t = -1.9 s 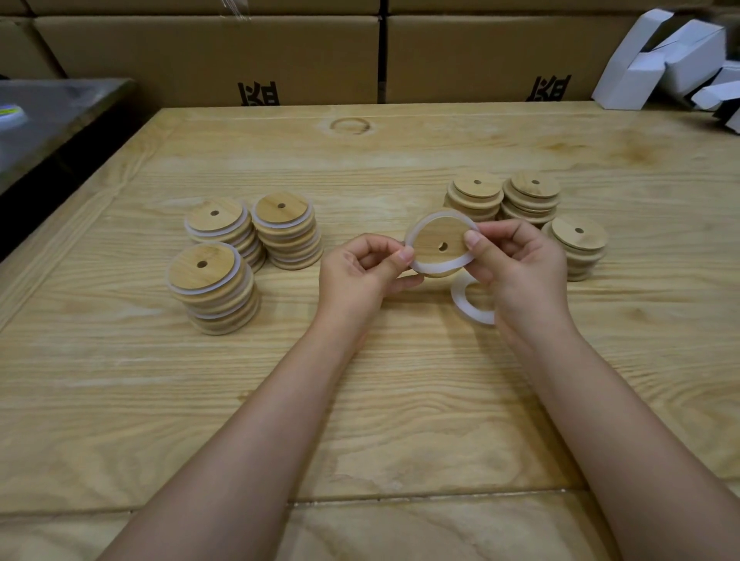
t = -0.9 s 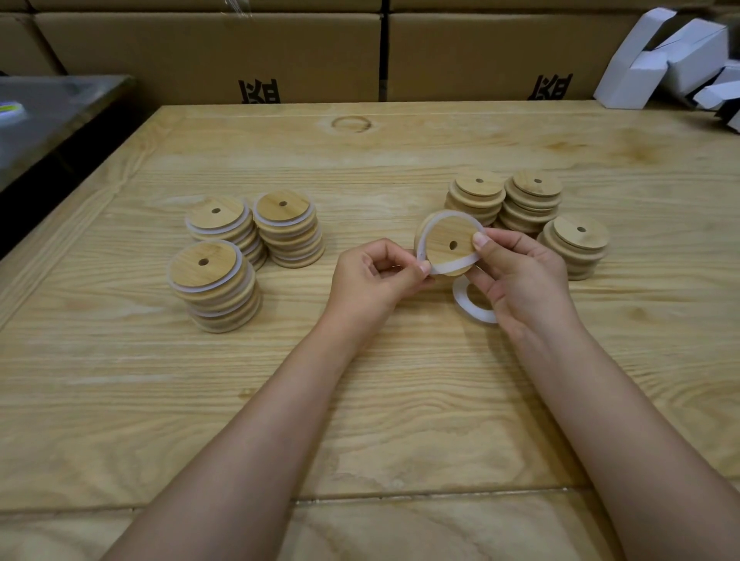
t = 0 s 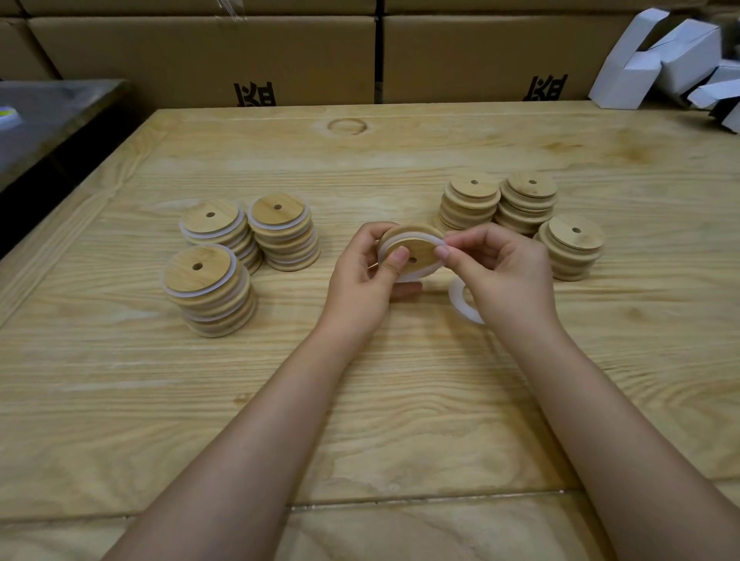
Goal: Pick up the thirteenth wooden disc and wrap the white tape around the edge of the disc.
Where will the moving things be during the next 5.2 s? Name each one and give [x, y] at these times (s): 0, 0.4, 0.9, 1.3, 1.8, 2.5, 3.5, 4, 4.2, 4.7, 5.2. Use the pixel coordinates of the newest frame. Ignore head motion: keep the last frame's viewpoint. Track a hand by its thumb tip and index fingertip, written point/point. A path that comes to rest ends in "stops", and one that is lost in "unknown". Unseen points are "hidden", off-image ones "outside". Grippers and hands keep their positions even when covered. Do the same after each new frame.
round wooden disc with hole: [410, 253] [406, 248] [426, 285] [413, 265] [410, 262] [398, 255] [404, 259] [391, 261] [396, 273] [335, 282] [270, 293]
white translucent ring: [412, 256] [407, 252] [426, 285] [413, 267] [411, 264] [401, 255] [405, 261] [392, 262] [396, 274] [335, 284] [270, 294]
left hand: [404, 248]/[406, 234] [394, 240]/[397, 231] [424, 259]/[430, 256] [413, 249]/[416, 235] [401, 245]/[404, 235] [384, 235]/[385, 225] [390, 240]/[393, 226] [377, 237]/[377, 228] [387, 246]/[387, 238] [359, 247]/[375, 234] [320, 233]/[334, 221]
right hand: [436, 246]/[441, 244] [437, 242]/[437, 241] [428, 251]/[429, 246] [433, 254]/[437, 256] [435, 246]/[437, 247] [430, 250]/[435, 255] [433, 245]/[435, 252] [398, 280]/[410, 230] [377, 308]/[400, 236] [338, 287]/[334, 300] [309, 259]/[304, 283]

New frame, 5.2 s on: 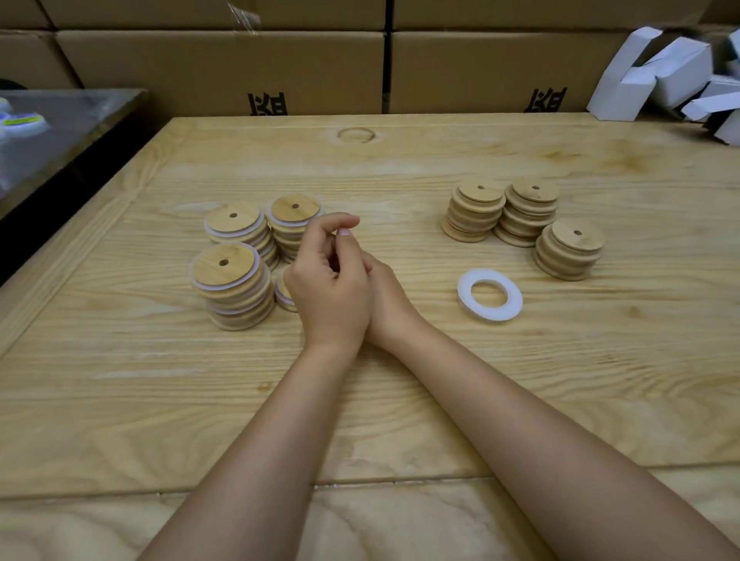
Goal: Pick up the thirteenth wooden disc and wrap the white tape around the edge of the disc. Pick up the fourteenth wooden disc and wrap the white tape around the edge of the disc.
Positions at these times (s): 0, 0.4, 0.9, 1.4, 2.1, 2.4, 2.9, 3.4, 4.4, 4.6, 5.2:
round wooden disc with hole: [289, 289] [303, 284] stops
white translucent ring: [289, 290] [303, 285] stops
round wooden disc with hole: [576, 237] [576, 237] [573, 236] [468, 232] [418, 252] [415, 252] [420, 252] [433, 263] [430, 262] stops
white translucent ring: [490, 294] [490, 294] [490, 294] [490, 294] [490, 294] [492, 289] [471, 265] [436, 261] [432, 261] stops
left hand: [340, 232]/[353, 220] [381, 260]/[402, 258] [381, 263]/[401, 260] [403, 238]/[420, 245] [404, 249]/[411, 242] [402, 247]/[408, 241] [406, 248]/[402, 232] [419, 248]/[416, 250] [401, 247]/[404, 251] [396, 246]/[399, 249] [400, 242]/[404, 243]
right hand: [327, 257]/[324, 279] [490, 206]/[492, 195] [550, 232]/[580, 223] [448, 246]/[466, 214] [488, 280]/[465, 259] [493, 265]/[476, 253] [478, 244]/[475, 243] [442, 244]/[447, 239] stops

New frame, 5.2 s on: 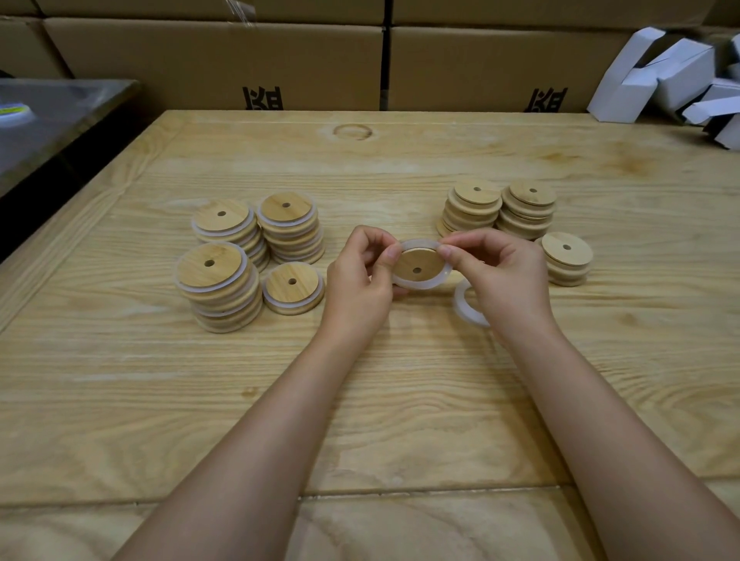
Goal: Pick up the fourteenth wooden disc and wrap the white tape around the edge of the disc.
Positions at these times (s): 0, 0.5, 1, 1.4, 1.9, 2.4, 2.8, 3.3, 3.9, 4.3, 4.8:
round wooden disc with hole: [419, 266] [418, 264] [418, 266] [432, 272] [412, 259] [422, 264] [407, 268] [399, 256] [417, 274] [400, 257] [404, 263]
white translucent ring: [420, 265] [419, 267] [419, 268] [431, 271] [414, 261] [423, 264] [407, 268] [400, 259] [417, 275] [401, 261] [405, 264]
left hand: [393, 244]/[396, 246] [389, 249]/[392, 252] [390, 249]/[391, 252] [413, 258]/[420, 241] [393, 246]/[400, 239] [406, 249]/[415, 247] [403, 246]/[404, 236] [391, 241]/[397, 228] [420, 251]/[423, 248] [397, 243]/[400, 230] [398, 249]/[402, 236]
right hand: [438, 246]/[440, 240] [442, 246]/[443, 242] [438, 248]/[440, 246] [442, 242]/[446, 246] [435, 245]/[437, 247] [441, 243]/[443, 242] [425, 254]/[430, 251] [423, 253]/[433, 251] [431, 254]/[437, 248] [427, 253]/[435, 254] [429, 254]/[433, 254]

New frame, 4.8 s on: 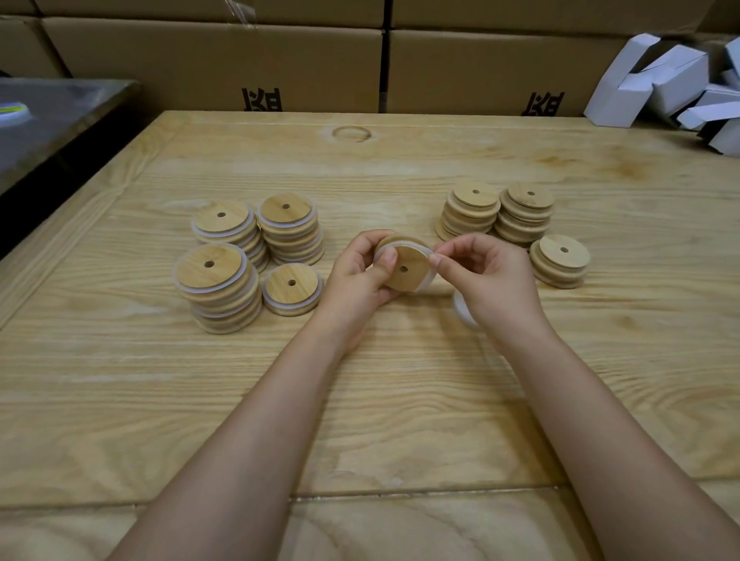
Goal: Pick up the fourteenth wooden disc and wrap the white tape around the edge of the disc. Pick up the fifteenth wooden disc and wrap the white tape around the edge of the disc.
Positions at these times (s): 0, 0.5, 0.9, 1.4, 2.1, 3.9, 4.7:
round wooden disc with hole: [404, 265] [407, 265] [403, 260] [407, 263] [404, 266] [292, 275] [292, 275]
white translucent ring: [405, 266] [407, 265] [404, 261] [408, 263] [405, 267] [292, 276] [292, 276]
left hand: [398, 251]/[401, 238] [401, 252]/[399, 242] [395, 251]/[395, 234] [398, 252]/[396, 236] [396, 244]/[397, 236] [414, 285]/[422, 280] [414, 279]/[426, 279]
right hand: [428, 256]/[433, 256] [425, 252]/[435, 253] [433, 249]/[435, 254] [431, 248]/[434, 255] [396, 301]/[416, 229] [379, 227]/[389, 208] [543, 250]/[578, 241]

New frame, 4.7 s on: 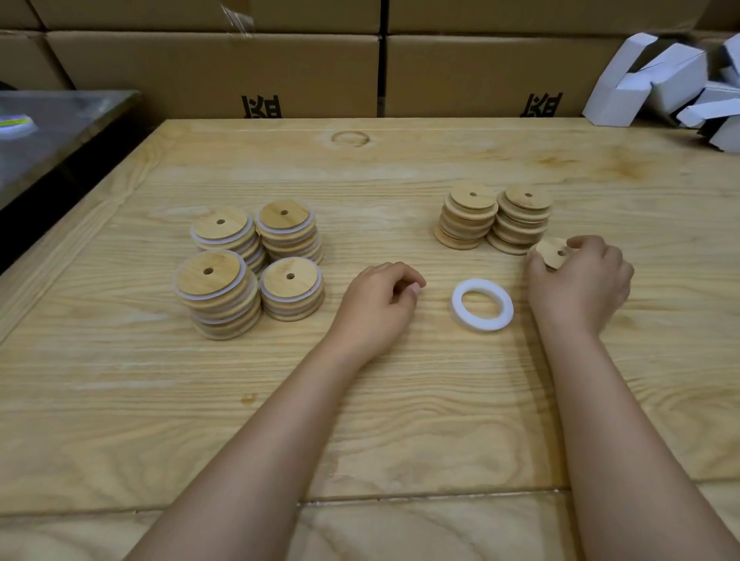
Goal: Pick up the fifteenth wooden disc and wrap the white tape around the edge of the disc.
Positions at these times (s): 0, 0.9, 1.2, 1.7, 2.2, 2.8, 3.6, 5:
round wooden disc with hole: [560, 256] [405, 262] [406, 266] [410, 270] [410, 272] [413, 270] [414, 273] [413, 265]
white translucent ring: [482, 303] [482, 303] [482, 303] [481, 299] [480, 302] [429, 274] [414, 273] [413, 266]
left hand: [413, 283]/[425, 282] [391, 250]/[397, 236] [391, 253]/[398, 236] [397, 254]/[403, 242] [398, 254]/[404, 242] [399, 253]/[398, 244] [391, 253]/[390, 258] [378, 262]/[379, 269]
right hand: [541, 251]/[577, 241] [420, 264]/[425, 222] [477, 282]/[460, 268] [477, 266]/[475, 261] [489, 268]/[485, 267] [437, 254]/[438, 252] [433, 249]/[435, 247] [432, 259]/[436, 255]

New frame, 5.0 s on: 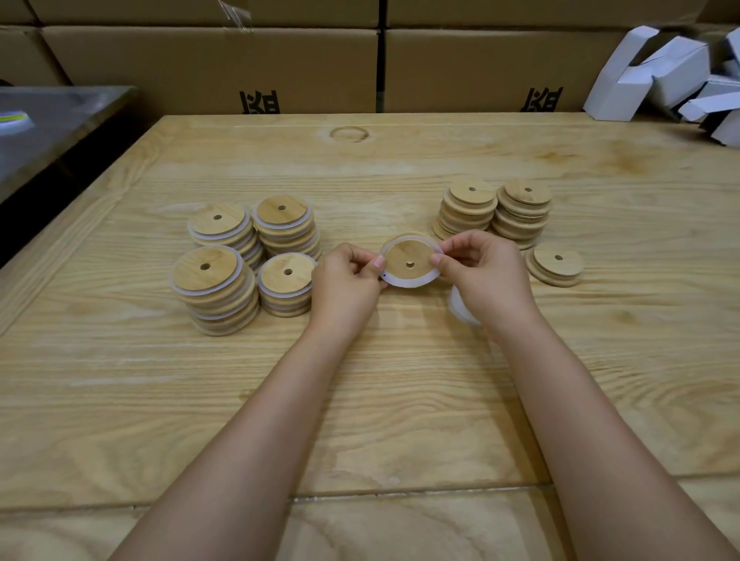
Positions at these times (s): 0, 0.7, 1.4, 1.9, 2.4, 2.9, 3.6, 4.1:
round wooden disc with hole: [410, 260] [408, 263] [399, 249] [395, 262] [385, 253] [398, 261] [390, 257] [394, 264]
white translucent ring: [410, 261] [409, 265] [402, 252] [395, 263] [388, 256] [400, 265] [392, 262] [396, 268]
left hand: [376, 258]/[377, 264] [409, 261]/[407, 252] [392, 249]/[391, 245] [392, 241]/[398, 243] [376, 236]/[384, 230] [395, 245]/[397, 241] [389, 247]/[392, 232] [399, 250]/[399, 237]
right hand: [430, 255]/[434, 250] [426, 244]/[424, 239] [425, 234]/[428, 235] [414, 241]/[418, 238] [416, 247]/[419, 248] [421, 247]/[429, 248] [415, 246]/[420, 248] [421, 252]/[422, 254]

